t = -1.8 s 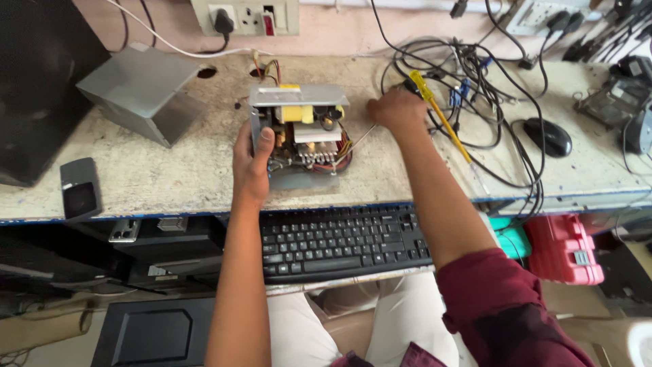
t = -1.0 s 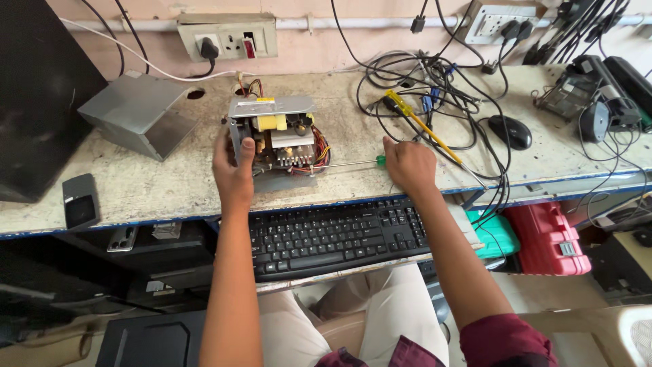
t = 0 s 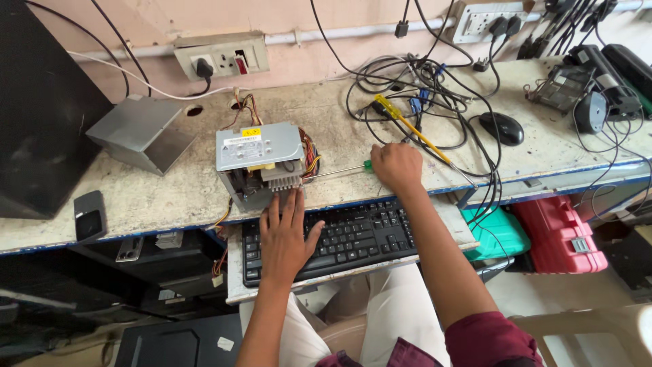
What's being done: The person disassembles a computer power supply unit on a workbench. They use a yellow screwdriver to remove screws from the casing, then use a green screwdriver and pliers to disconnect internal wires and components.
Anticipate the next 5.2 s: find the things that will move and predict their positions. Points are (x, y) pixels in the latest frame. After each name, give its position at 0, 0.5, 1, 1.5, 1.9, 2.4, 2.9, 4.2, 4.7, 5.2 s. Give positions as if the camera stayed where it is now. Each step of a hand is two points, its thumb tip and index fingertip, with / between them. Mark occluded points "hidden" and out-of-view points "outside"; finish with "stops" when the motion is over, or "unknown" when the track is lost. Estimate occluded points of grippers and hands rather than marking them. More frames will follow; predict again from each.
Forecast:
green-handled screwdriver: (352, 168) (351, 167) (333, 136) (307, 118) (305, 120) (293, 135) (300, 146) (301, 132) (303, 145) (291, 142)
left hand: (322, 222)/(299, 189) (323, 209)/(294, 188) (313, 202)/(292, 184) (311, 195)/(291, 176) (261, 199)/(213, 176) (213, 149)/(224, 136) (208, 144)/(225, 134) (207, 145)/(228, 139) (206, 145)/(224, 154) (204, 144)/(225, 140)
right hand: (374, 146)/(385, 163) (372, 149)/(382, 163) (334, 104)/(345, 113) (301, 79)/(304, 76) (298, 82)/(297, 85) (287, 76)/(280, 85) (288, 109)/(300, 109) (304, 75)/(301, 73) (294, 91)/(300, 95) (270, 81)/(274, 97)

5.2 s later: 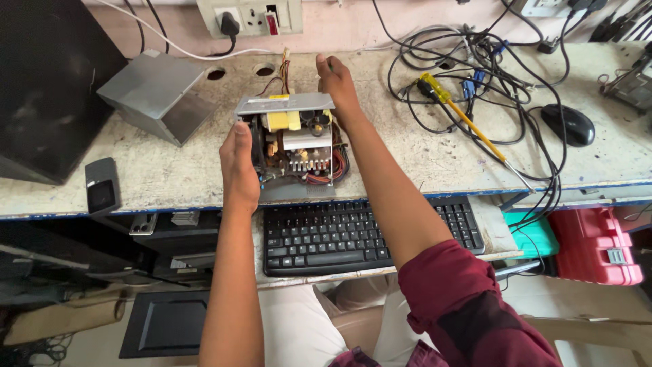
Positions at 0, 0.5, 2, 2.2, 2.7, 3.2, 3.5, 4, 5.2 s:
open computer power supply unit: (289, 144) (292, 147) (286, 152) (285, 152) (283, 155) (282, 154) (280, 156) (283, 157) (279, 152)
green-handled screwdriver: (332, 124) (336, 119) (301, 240) (295, 243) (291, 240) (274, 222) (280, 234) (282, 236) (279, 225)
right hand: (315, 49)/(317, 68) (338, 32)/(327, 55) (238, 335)/(266, 310) (231, 339)/(262, 313) (225, 330)/(254, 306) (182, 283)/(208, 264) (202, 311)/(224, 288) (202, 313)/(225, 289) (203, 287)/(225, 270)

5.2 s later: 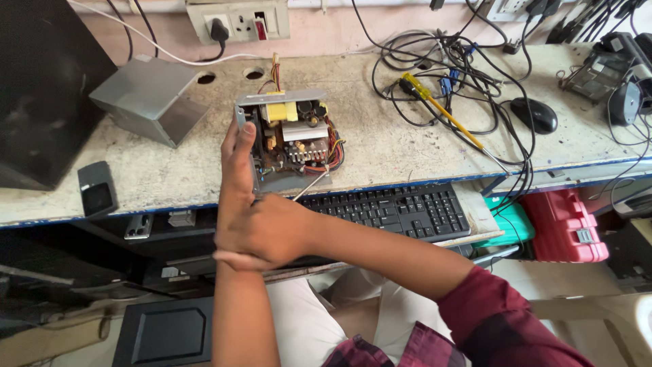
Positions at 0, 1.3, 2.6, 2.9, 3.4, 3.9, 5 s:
open computer power supply unit: (285, 139) (290, 142) (292, 133) (292, 133) (292, 132) (291, 130) (290, 114)
green-handled screwdriver: (291, 202) (341, 234) (390, 162) (391, 160) (382, 156) (363, 133) (329, 120)
left hand: (249, 124)/(256, 102) (255, 131)/(257, 106) (257, 112)/(264, 104) (256, 110)/(267, 103) (257, 110)/(267, 104) (257, 109)/(268, 102) (260, 92)/(277, 91)
right hand: (226, 260)/(243, 245) (336, 278)/(339, 275) (410, 167)/(408, 156) (411, 166)/(409, 155) (398, 160)/(395, 149) (357, 119)/(377, 123) (320, 97)/(325, 97)

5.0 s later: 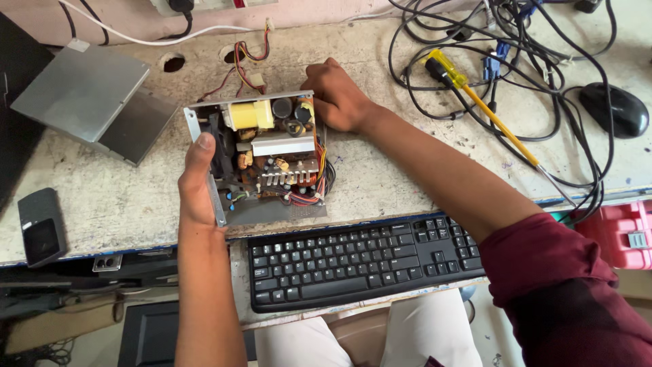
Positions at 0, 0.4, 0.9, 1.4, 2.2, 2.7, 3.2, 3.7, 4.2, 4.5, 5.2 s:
open computer power supply unit: (260, 158) (258, 155) (258, 159) (260, 158) (265, 160) (273, 158) (283, 163) (279, 149) (283, 170) stops
green-handled screwdriver: (325, 141) (334, 132) (326, 136) (330, 127) (337, 125) (350, 132) (362, 151) (346, 255) (467, 186) (441, 197) (370, 154)
left hand: (205, 137)/(239, 120) (209, 143)/(239, 120) (212, 137)/(239, 113) (211, 142)/(241, 115) (220, 148)/(245, 120) (224, 145)/(245, 131) (226, 148)/(247, 128) (228, 146)/(244, 125) (223, 181)/(221, 137) (215, 177)/(216, 134) (219, 173)/(234, 141)
right hand: (311, 110)/(319, 107) (310, 68)/(332, 91) (305, 88)/(312, 94) (324, 49)/(322, 51) (338, 28)/(337, 49) (378, 11)/(359, 41) (411, 7)/(375, 47) (322, 145)/(310, 164) (634, 107)/(581, 117) (577, 148)/(537, 148) (409, 66)/(391, 91)

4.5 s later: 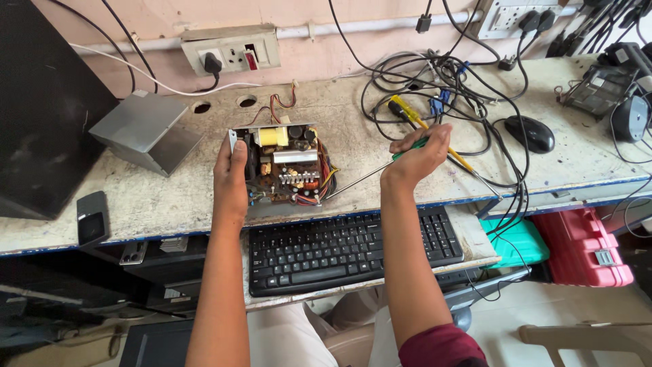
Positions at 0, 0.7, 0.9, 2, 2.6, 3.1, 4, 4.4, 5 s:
green-handled screwdriver: (381, 168) (342, 156) (336, 155) (364, 172) (404, 171) (404, 169) (420, 176) (390, 184) (356, 207)
left hand: (240, 143)/(240, 128) (242, 142)/(250, 133) (242, 143)/(249, 133) (295, 187)/(287, 193) (321, 188)/(297, 177) (316, 184)/(300, 178) (307, 178)/(291, 177) (312, 182)/(302, 177) (297, 205)/(289, 196)
right hand: (450, 130)/(431, 132) (363, 96)/(354, 113) (351, 96)/(342, 112) (403, 138)/(398, 143) (445, 156)/(443, 162) (439, 154)/(440, 161) (473, 159)/(465, 165) (368, 181)/(371, 181) (310, 201)/(307, 189)

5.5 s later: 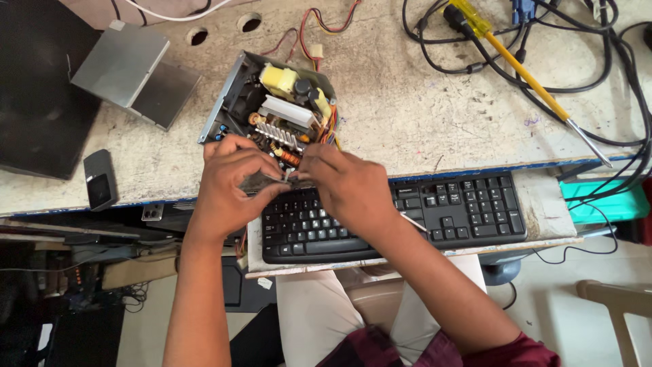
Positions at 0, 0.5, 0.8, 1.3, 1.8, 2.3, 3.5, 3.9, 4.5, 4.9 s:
open computer power supply unit: (272, 116) (273, 118) (272, 128) (263, 129) (262, 130) (262, 130) (265, 124) (268, 125) (261, 132) (256, 134)
green-handled screwdriver: (379, 201) (374, 223) (369, 243) (353, 306) (305, 203) (307, 199) (443, 134) stops
left hand: (288, 192)/(276, 179) (284, 201)/(270, 187) (236, 212)/(233, 210) (182, 189)/(205, 211) (179, 196)/(205, 215) (179, 196)/(204, 214) (204, 173)/(234, 194) (208, 163)/(230, 187) (164, 196)/(200, 217) (146, 207)/(184, 218)
right hand: (314, 178)/(305, 171) (302, 182)/(303, 178) (274, 224)/(265, 215) outside (315, 240)/(332, 225) (316, 236)/(335, 221) (571, 287)/(623, 192) outside (501, 327)/(472, 303) (395, 286)/(283, 250)

